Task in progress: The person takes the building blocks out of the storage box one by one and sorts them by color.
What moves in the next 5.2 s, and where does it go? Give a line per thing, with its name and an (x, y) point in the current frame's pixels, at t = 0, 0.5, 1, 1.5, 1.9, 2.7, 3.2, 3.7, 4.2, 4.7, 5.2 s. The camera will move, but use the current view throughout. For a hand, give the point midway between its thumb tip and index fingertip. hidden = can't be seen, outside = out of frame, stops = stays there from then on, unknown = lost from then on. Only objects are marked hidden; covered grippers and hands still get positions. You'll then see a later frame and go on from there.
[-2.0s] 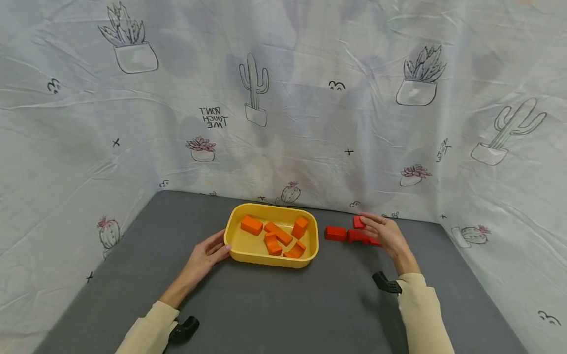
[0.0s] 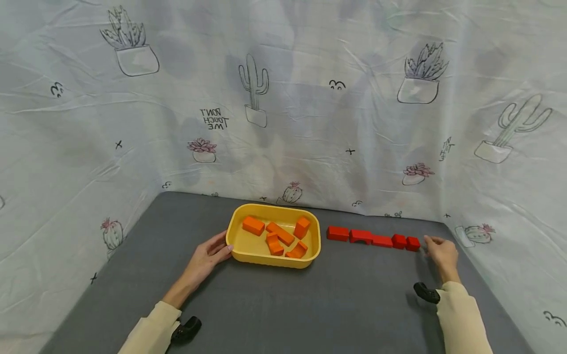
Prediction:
orange rectangular block: (301, 227) (301, 227) (301, 227) (301, 227) (300, 230) (300, 225) (311, 225) (340, 233) (336, 244) stops
right hand: (429, 239) (387, 219) (315, 223) (296, 228) (297, 227) (303, 222) (318, 221) (347, 232) (342, 243) (343, 246) (332, 231)

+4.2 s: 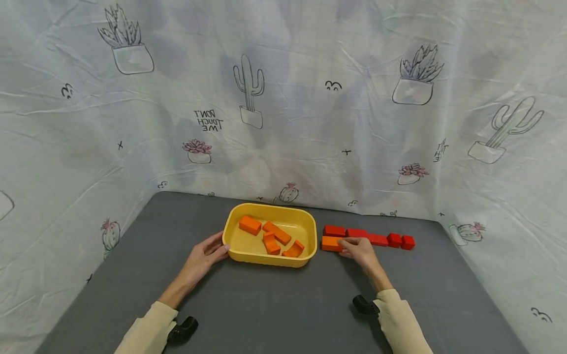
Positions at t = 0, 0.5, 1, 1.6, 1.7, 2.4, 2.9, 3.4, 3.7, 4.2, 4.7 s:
orange arch block: (293, 251) (293, 251) (293, 251) (293, 251) (293, 251) (289, 248) (290, 249) (291, 249) (297, 243) (326, 235) (359, 244)
right hand: (338, 242) (340, 246) (329, 231) (293, 247) (291, 250) (291, 242) (288, 245) (283, 252) (294, 240) (333, 229) (366, 240)

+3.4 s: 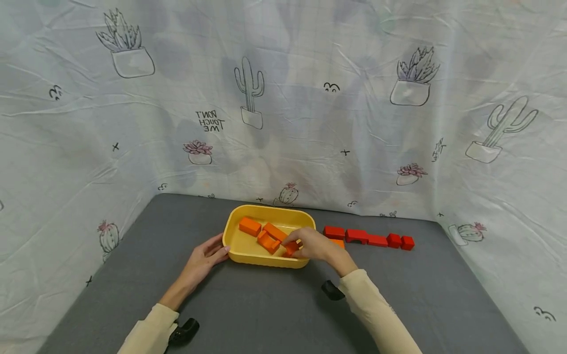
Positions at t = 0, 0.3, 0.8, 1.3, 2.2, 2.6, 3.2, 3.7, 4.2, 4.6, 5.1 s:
orange arch block: (291, 249) (298, 242) (327, 235) (359, 244) (357, 248) stops
right hand: (284, 252) (295, 239) (334, 229) (366, 240) (363, 246) (363, 248) (365, 244) (331, 233) (273, 246) (266, 249) (265, 254)

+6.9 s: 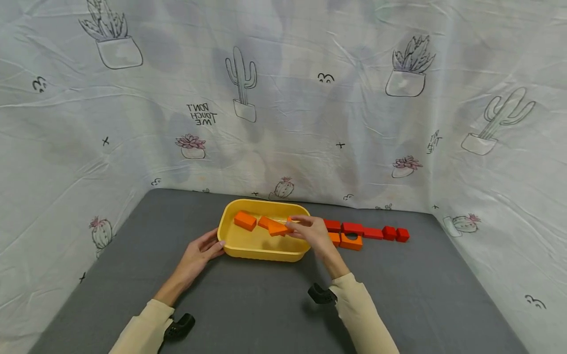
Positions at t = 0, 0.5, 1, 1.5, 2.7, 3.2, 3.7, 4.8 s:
orange arch block: (280, 228) (328, 226) (373, 233) (374, 244) stops
right hand: (284, 222) (334, 222) (380, 228) (381, 240) (384, 237) (320, 224) (273, 233) (283, 220)

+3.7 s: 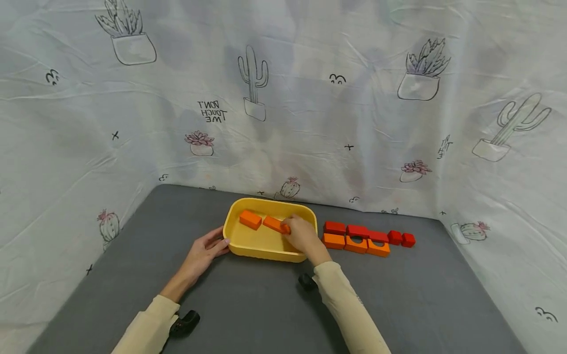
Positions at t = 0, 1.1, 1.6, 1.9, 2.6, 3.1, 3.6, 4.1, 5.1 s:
long flat orange block: (276, 225) (285, 225) (291, 228) (313, 225) (396, 244) (410, 253) (408, 258) stops
right hand: (278, 233) (289, 220) (301, 221) (325, 221) (411, 246) (424, 256) (421, 262) (421, 257) (419, 257)

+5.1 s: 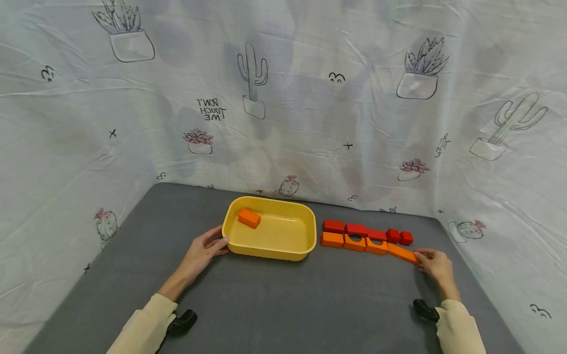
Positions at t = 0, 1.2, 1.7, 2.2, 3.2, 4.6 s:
orange rectangular block: (249, 218) (249, 218) (249, 217) (256, 221) (310, 213) (435, 254)
right hand: (417, 255) (252, 222) (248, 218) (256, 217) (315, 210) (446, 255)

